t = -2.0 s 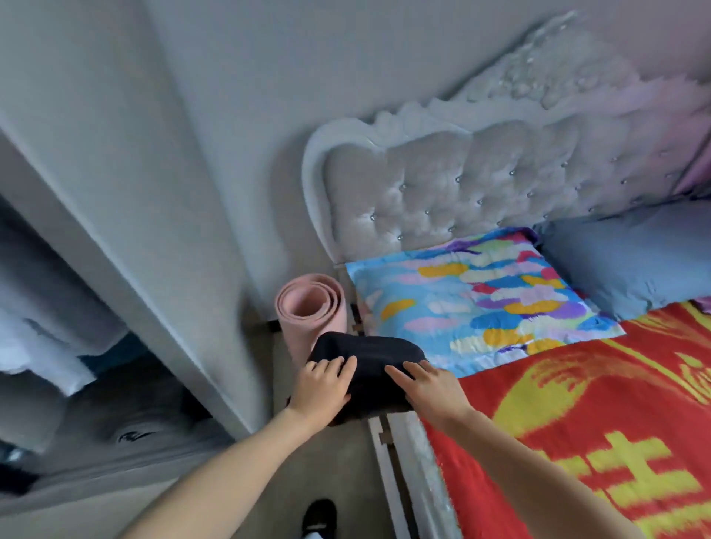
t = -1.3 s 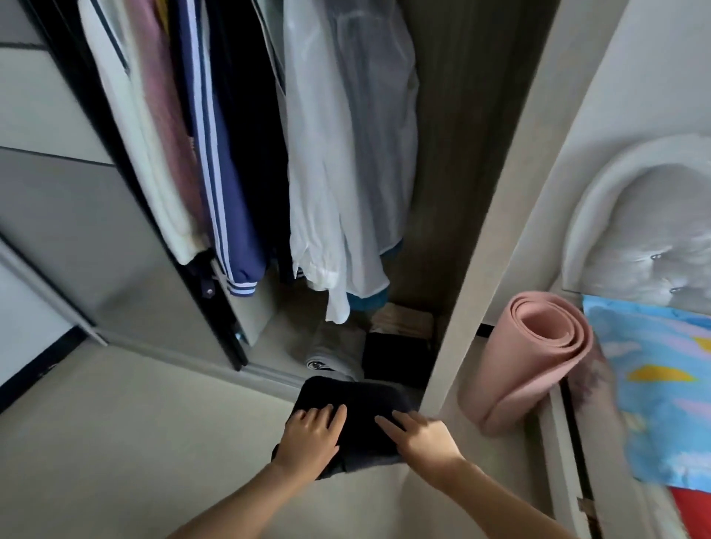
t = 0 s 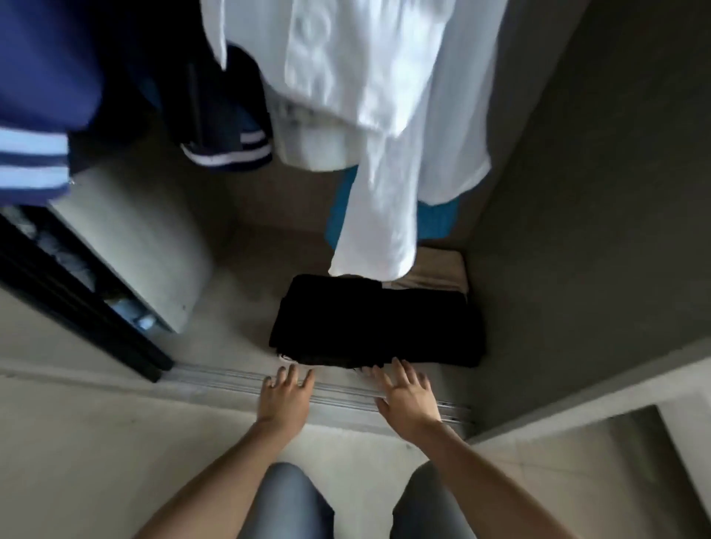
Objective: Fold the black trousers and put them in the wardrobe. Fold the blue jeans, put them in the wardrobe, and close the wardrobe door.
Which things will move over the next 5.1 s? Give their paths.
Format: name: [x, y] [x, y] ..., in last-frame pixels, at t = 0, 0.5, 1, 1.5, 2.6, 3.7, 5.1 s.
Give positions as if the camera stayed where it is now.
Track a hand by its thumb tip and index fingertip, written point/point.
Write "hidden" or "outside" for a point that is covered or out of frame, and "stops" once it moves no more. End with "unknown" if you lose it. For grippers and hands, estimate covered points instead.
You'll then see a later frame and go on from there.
left hand: [300, 394]/[310, 361] [431, 455]/[452, 386] unknown
right hand: [377, 392]/[375, 356] outside unknown

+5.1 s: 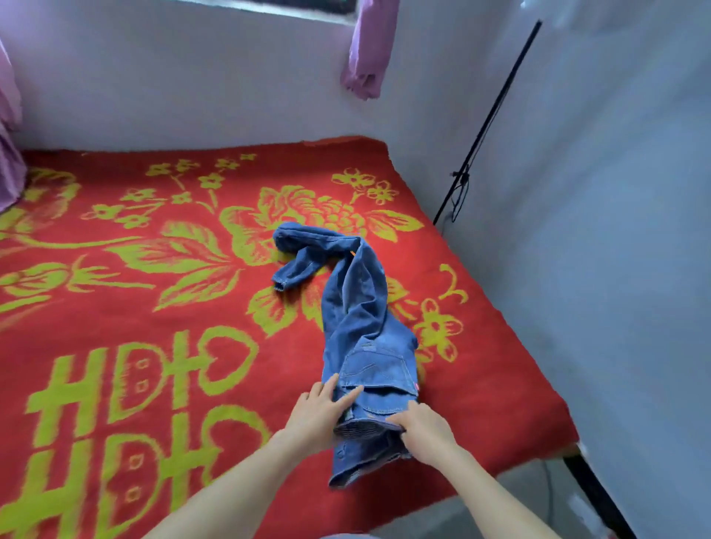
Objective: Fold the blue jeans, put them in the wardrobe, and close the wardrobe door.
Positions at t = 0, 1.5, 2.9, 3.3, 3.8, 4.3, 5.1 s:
blue jeans: [358, 333] [333, 317] [276, 407] [141, 389] outside outside outside
left hand: [347, 431]/[360, 383] [168, 133]/[124, 182] [49, 493]/[52, 488] outside outside outside [0, 460]/[2, 445]
right hand: [407, 425]/[382, 423] [547, 371]/[532, 360] [315, 302]/[316, 301] outside outside [104, 436]/[129, 403] [173, 284]/[175, 270]

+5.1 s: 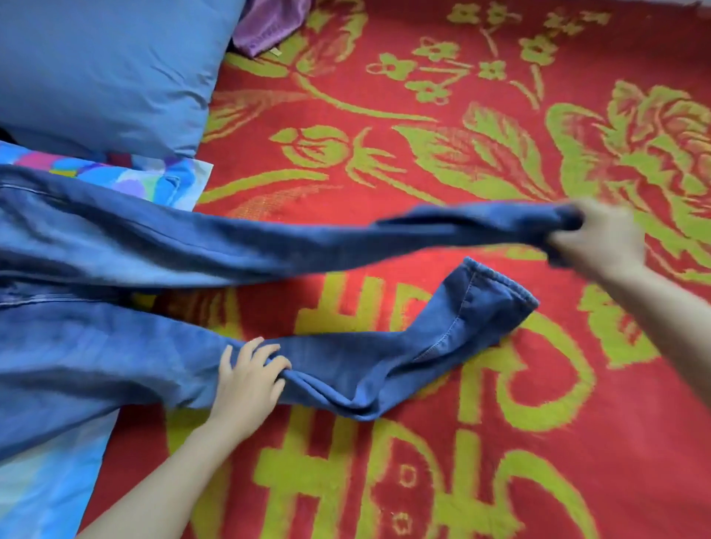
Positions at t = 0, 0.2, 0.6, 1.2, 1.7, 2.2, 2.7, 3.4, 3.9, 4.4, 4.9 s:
blue jeans: [122, 317] [128, 310] [121, 309] [168, 313] [178, 314] [200, 325] [200, 325] [200, 325] [200, 325] [202, 319] [226, 312]
left hand: [273, 399]/[278, 384] [281, 381]/[283, 378] [259, 386]/[257, 381] [299, 455]/[264, 400] [265, 499]/[261, 465] outside/[348, 505] [308, 491]/[311, 438] [271, 313]/[272, 266] [278, 319]/[285, 276] [241, 310]/[253, 300] [262, 397]/[291, 341]
right hand: [546, 241]/[550, 214] [474, 265]/[519, 225] [523, 342]/[542, 356] [556, 446]/[577, 428] [686, 501]/outside [622, 529]/[654, 493] [501, 453]/[502, 422] [403, 329]/[409, 292] [438, 231]/[449, 182] [490, 262]/[501, 259] [532, 316]/[549, 274]

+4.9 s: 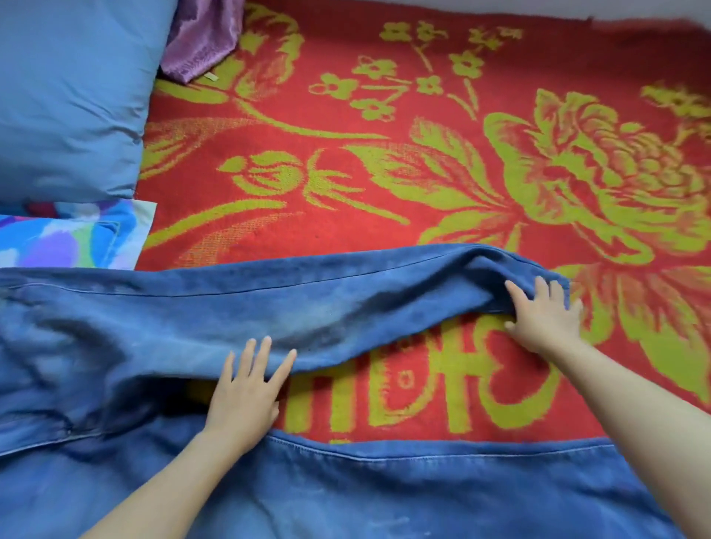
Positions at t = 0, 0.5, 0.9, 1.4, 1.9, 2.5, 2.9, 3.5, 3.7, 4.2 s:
blue jeans: [194, 367] [255, 372] [300, 405] [275, 434] [275, 434] [185, 477] [229, 455] [194, 458] [215, 448] [215, 448]
left hand: [248, 453]/[271, 384] [270, 368]/[290, 334] [296, 462]/[351, 397] [287, 429]/[270, 406] outside outside outside outside outside [59, 384]/[75, 325]
right hand: [503, 320]/[511, 278] [545, 312]/[547, 321] [645, 366]/[683, 347] [479, 393]/[480, 354] [195, 430]/[197, 377] outside outside outside [7, 325]/[19, 283] [343, 347]/[351, 304]

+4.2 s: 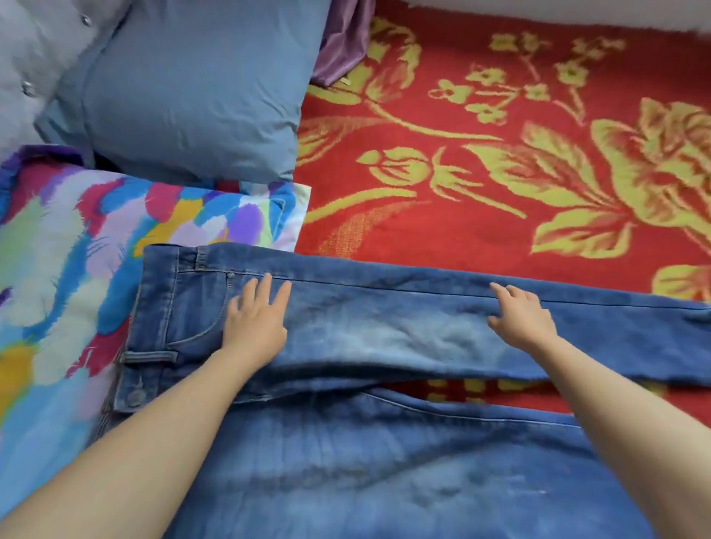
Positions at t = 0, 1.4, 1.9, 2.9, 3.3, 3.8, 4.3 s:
blue jeans: [372, 389] [389, 439] [389, 465] [400, 464] [400, 464] [445, 458] [461, 453]
left hand: [276, 318]/[285, 274] [213, 484]/[215, 494] outside [569, 459]/[560, 415] [556, 445]/[553, 406] [644, 443]/[654, 397] [411, 428]/[394, 391]
right hand: [492, 313]/[495, 278] [614, 535]/[596, 493] outside/[538, 515] outside outside outside [546, 445]/[542, 408]

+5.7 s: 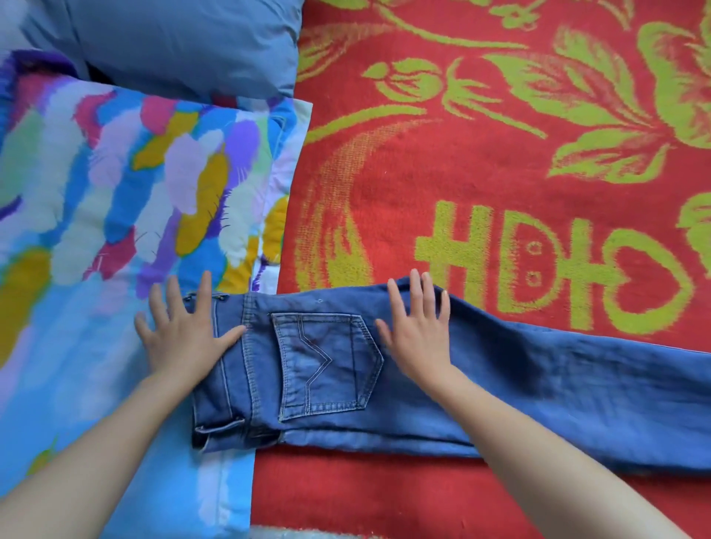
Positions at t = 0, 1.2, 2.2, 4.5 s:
blue jeans: [455, 372] [455, 372] [430, 362] [384, 397]
left hand: [245, 327]/[199, 273] [253, 437]/[253, 371] [540, 390]/[536, 337] [429, 471]/[428, 464]
right hand: [379, 328]/[395, 288] [374, 432]/[369, 395] outside [424, 448]/[431, 428]

